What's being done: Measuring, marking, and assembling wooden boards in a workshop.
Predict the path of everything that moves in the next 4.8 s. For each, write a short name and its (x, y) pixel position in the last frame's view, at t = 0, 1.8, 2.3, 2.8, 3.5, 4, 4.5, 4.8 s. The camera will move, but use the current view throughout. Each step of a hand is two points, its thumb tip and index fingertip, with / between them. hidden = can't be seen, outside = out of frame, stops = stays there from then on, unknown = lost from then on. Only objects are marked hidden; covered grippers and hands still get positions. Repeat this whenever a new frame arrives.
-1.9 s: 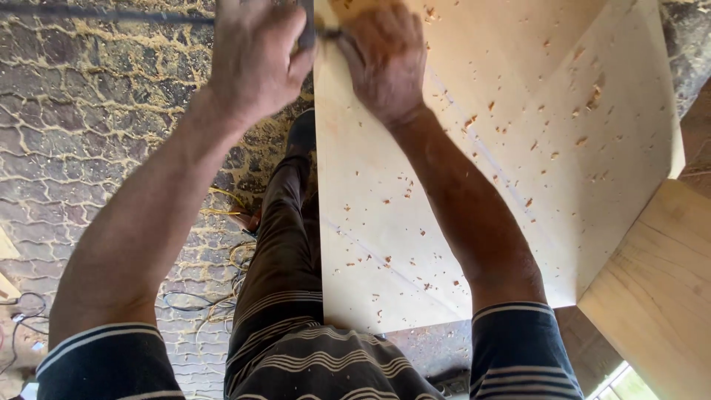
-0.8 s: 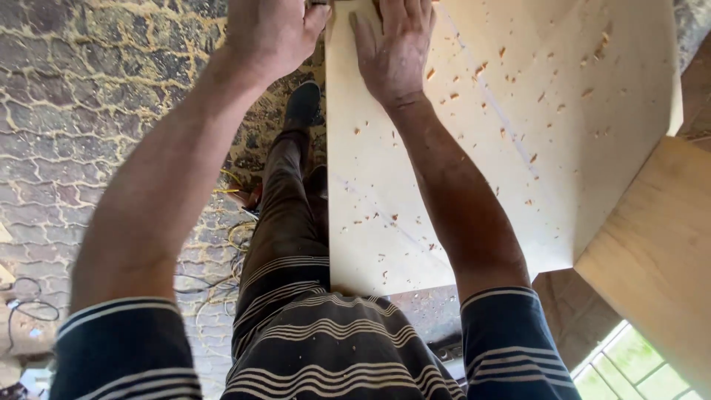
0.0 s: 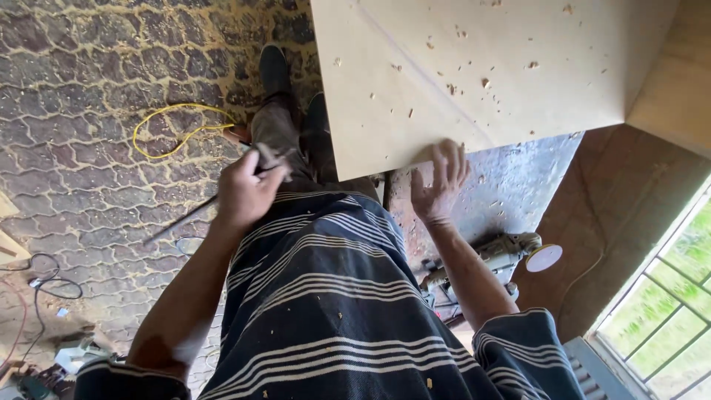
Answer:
wooden marking gauge with long stem: (262, 161) (309, 24) outside outside (276, 156) (360, 220) (417, 233) (447, 263)
left hand: (283, 168)/(267, 168) (319, 33)/(305, 15) outside outside (258, 168)/(264, 155) (338, 216)/(339, 219) (417, 250)/(419, 232) (449, 278)/(452, 268)
right hand: (414, 167)/(437, 142) (339, 21)/(341, 12) outside outside (360, 188)/(377, 150) (353, 245)/(394, 225) (405, 248)/(428, 238) (435, 272)/(454, 267)

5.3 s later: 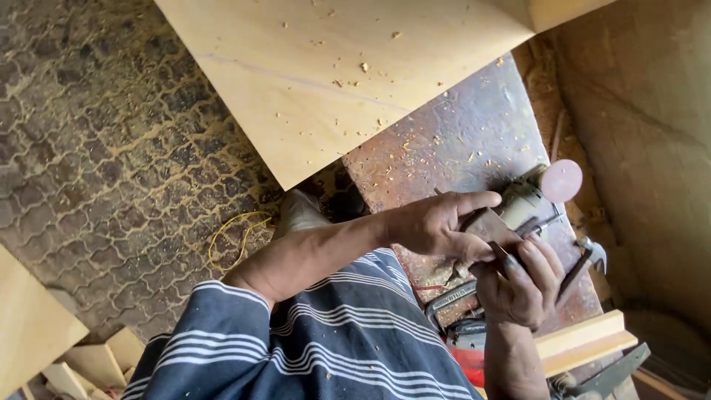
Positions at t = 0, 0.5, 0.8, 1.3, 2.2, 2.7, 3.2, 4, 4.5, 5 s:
wooden marking gauge with long stem: (492, 232) (469, 219) (476, 215) (463, 221) (339, 179) (255, 151) (217, 134) (224, 161) (226, 128) (225, 113)
plywood assembly with upright panels: (344, 50) (344, 50) (344, 50) (344, 50) (344, 50) outside (339, 10) (355, 7) outside outside
left hand: (486, 250)/(496, 228) (467, 234)/(471, 209) (475, 232)/(478, 198) (440, 248)/(423, 261) (342, 204)/(337, 211) (283, 167)/(286, 170) (247, 157)/(251, 162) (253, 166)/(251, 180) (247, 137)/(244, 140) (244, 121)/(246, 127)
right hand: (482, 246)/(515, 263) (469, 230)/(485, 234) (475, 224)/(492, 225) (468, 231)/(488, 225) (528, 184)/(535, 172) outside outside (646, 74)/(656, 64) unknown

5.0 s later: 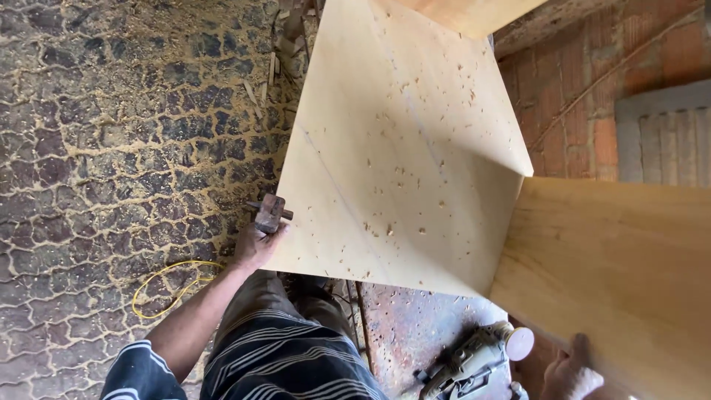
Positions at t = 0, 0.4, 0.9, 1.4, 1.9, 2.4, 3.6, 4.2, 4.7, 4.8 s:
wooden marking gauge with long stem: (269, 213) (255, 221) (267, 185) (261, 191) (248, 185) (201, 155) (243, 133) (270, 61) (270, 47) (265, 47)
plywood assembly with upright panels: (417, 150) (428, 184) (423, 174) (421, 173) (406, 216) (409, 177) (411, 152) (395, 204) (361, 209) (359, 209)
left hand: (286, 229)/(282, 230) (278, 239)/(262, 208) (285, 208)/(282, 180) (280, 203)/(275, 187) (264, 202)/(261, 196) (220, 173)/(223, 155) (267, 144)/(260, 128) (287, 86)/(281, 76) (280, 76)/(276, 52) (277, 74)/(273, 55)

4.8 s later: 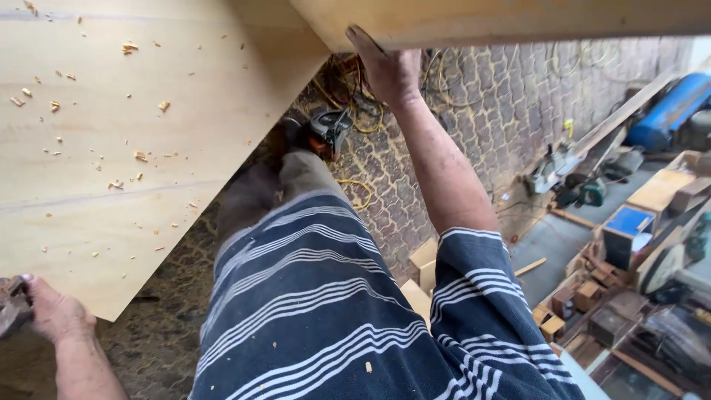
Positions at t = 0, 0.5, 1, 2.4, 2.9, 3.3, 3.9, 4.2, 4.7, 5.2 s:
wooden marking gauge with long stem: (13, 304) (146, 278) (262, 256) (325, 67) (325, 66) (316, 75) (300, 86) (270, 124) (222, 190) (297, 103)
plywood assembly with upright panels: (128, 100) (125, 85) (139, 11) stops
left hand: (34, 278)/(16, 286) (54, 305)/(69, 286) (267, 248)/(274, 246) (333, 58)/(328, 75) (335, 61)/(328, 73) (323, 74)/(324, 82) (311, 80)/(312, 88) (279, 114)/(279, 128) (229, 176)/(232, 189) (310, 88)/(306, 101)
right hand: (361, 41)/(355, 32) (367, 32)/(367, 25) (349, 117)/(334, 105) (313, 53)/(306, 50) (319, 40)/(310, 33) (314, 51)/(302, 48) (297, 58)/(286, 57) (258, 103)/(251, 97) (209, 163)/(202, 160) (293, 77)/(285, 74)

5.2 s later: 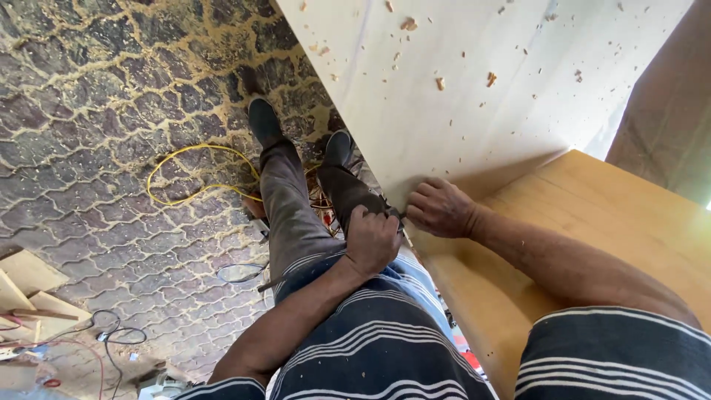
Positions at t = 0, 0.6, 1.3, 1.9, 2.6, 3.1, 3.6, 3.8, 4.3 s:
wooden marking gauge with long stem: (388, 214) (361, 161) (314, 46) (322, 54) (310, 6) outside (323, 4) outside outside
left hand: (402, 234)/(392, 228) (374, 175)/(361, 177) (340, 62)/(318, 53) (342, 70)/(317, 52) (338, 33)/(313, 22) outside (344, 10)/outside outside outside
right hand: (413, 218)/(420, 214) (388, 154)/(394, 149) (350, 40)/(348, 15) (367, 54)/(367, 22) (349, 9)/outside outside (363, 2)/outside outside outside

